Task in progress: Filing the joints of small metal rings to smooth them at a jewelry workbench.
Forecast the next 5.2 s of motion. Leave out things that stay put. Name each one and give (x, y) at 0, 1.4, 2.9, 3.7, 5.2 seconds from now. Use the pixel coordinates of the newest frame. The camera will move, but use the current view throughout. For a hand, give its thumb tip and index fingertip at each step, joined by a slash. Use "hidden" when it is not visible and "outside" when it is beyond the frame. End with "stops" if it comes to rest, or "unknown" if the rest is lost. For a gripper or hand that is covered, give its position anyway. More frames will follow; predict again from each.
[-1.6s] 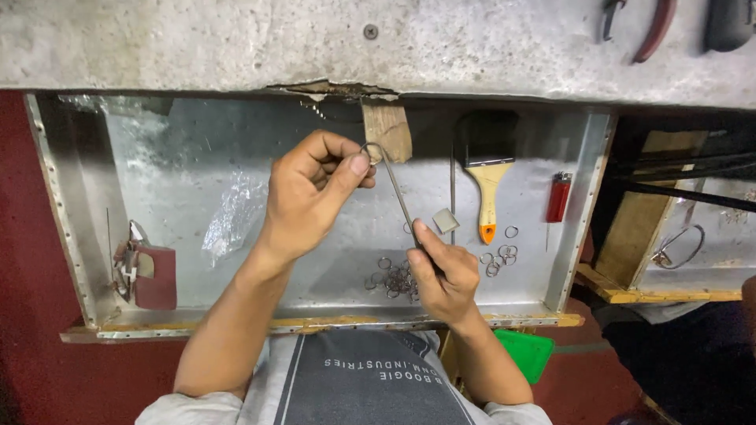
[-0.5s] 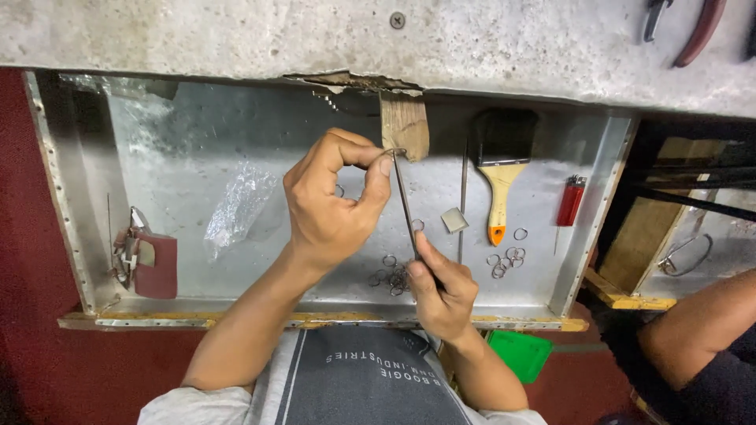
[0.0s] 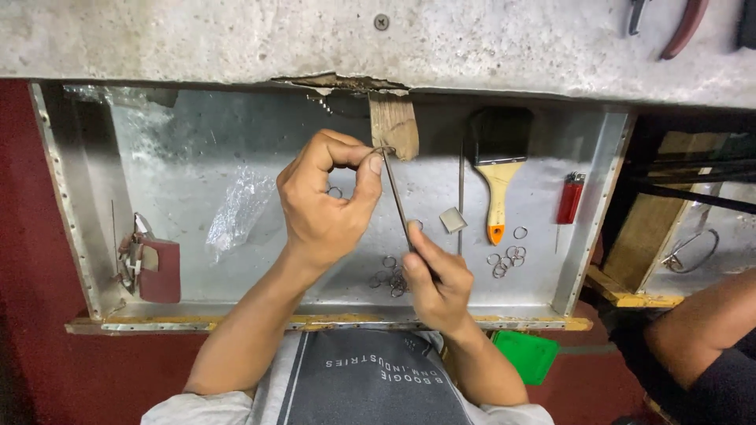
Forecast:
flat metal hand file: (402, 215) (398, 209) (430, 232) (415, 190) (392, 192)
small metal ring: (384, 151) (383, 151) hidden (408, 254) (377, 165)
left hand: (368, 151)/(368, 156) (371, 151)/(368, 161) (386, 221)/(382, 230) (406, 254)/(416, 248) (369, 146)/(371, 159)
right hand: (414, 257)/(413, 226) (404, 243)/(407, 215) (424, 262)/(440, 230) (412, 249)/(405, 248) (419, 241)/(417, 219)

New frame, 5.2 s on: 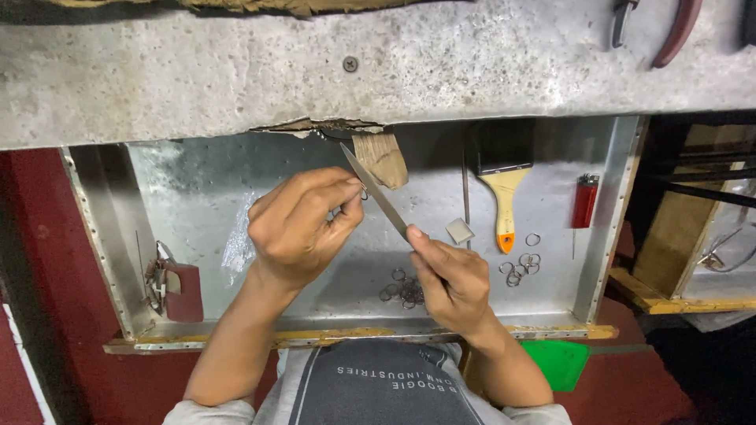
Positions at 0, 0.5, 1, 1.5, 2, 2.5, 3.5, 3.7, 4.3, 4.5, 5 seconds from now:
flat metal hand file: (389, 210) (401, 231) (386, 208) (404, 231) (402, 233) (404, 226) (401, 237) (375, 204) (385, 224) (374, 205) (385, 227)
left hand: (354, 174)/(356, 187) (352, 172)/(356, 193) (349, 169)/(351, 200) (357, 175)/(355, 197) (354, 175)/(352, 192) (376, 199)/(371, 199) (368, 201)/(363, 192) (363, 201)/(358, 192) stops
right hand: (419, 258)/(414, 237) (430, 280)/(424, 258) (421, 254)/(410, 232) (429, 275)/(424, 254) (424, 277)/(427, 254) (425, 263)/(421, 243) (421, 274)/(415, 254) (406, 260)/(398, 237) (410, 269)/(402, 250) (404, 258)/(396, 237) (408, 269)/(402, 249)

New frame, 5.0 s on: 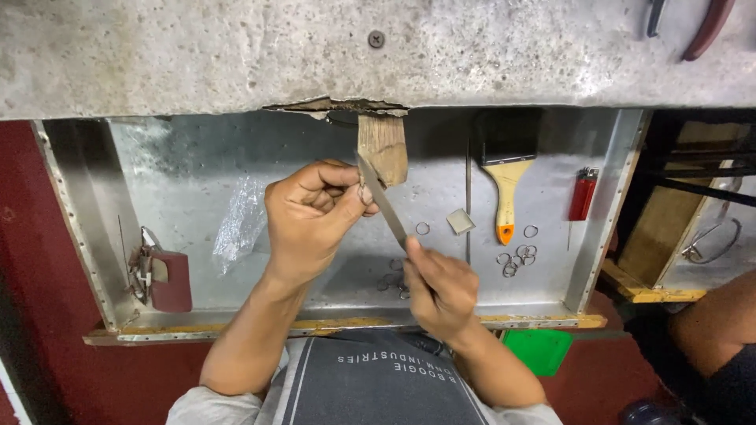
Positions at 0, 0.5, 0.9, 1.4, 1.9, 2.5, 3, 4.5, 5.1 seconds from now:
flat metal hand file: (391, 217) (434, 221) (398, 254) (395, 262) (444, 237) (404, 228) (370, 182) (406, 210) (401, 215)
small metal ring: (365, 189) (376, 238) (382, 265) (372, 243) (372, 180) (366, 186) (362, 188) (368, 186) (371, 187)
left hand: (367, 191)/(363, 180) (371, 228)/(374, 227) (382, 257)/(374, 257) (368, 235)/(361, 234) (378, 184)/(378, 177) (368, 183)/(370, 179) (368, 187)/(367, 184) (368, 187)/(370, 183) (364, 173)/(369, 178)
right hand: (413, 261)/(409, 241) (442, 257)/(443, 236) (403, 286)/(406, 270) (396, 276)/(404, 271) (452, 283)/(447, 264) (416, 270)/(417, 245) (403, 231)/(389, 208) (423, 249)/(422, 228) (421, 259)/(416, 237)

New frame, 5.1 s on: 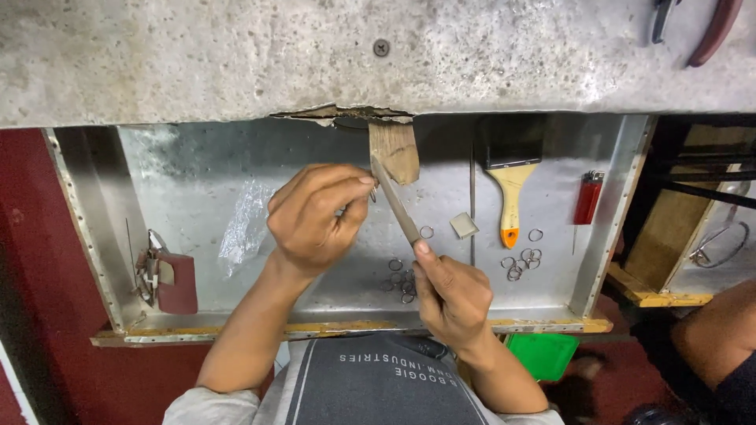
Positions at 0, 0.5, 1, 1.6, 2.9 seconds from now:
flat metal hand file: (404, 220) (428, 231) (419, 233) (419, 229) (411, 259)
small metal ring: (373, 192) (394, 197) (394, 198) (393, 195) (328, 185)
left hand: (367, 178)/(372, 183) (388, 182)/(394, 189) (369, 185)/(387, 190) (385, 186)/(393, 189) (318, 188)/(329, 184)
right hand: (424, 263)/(419, 241) (442, 270)/(439, 247) (433, 270)/(437, 257) (440, 268)/(429, 248) (412, 284)/(417, 265)

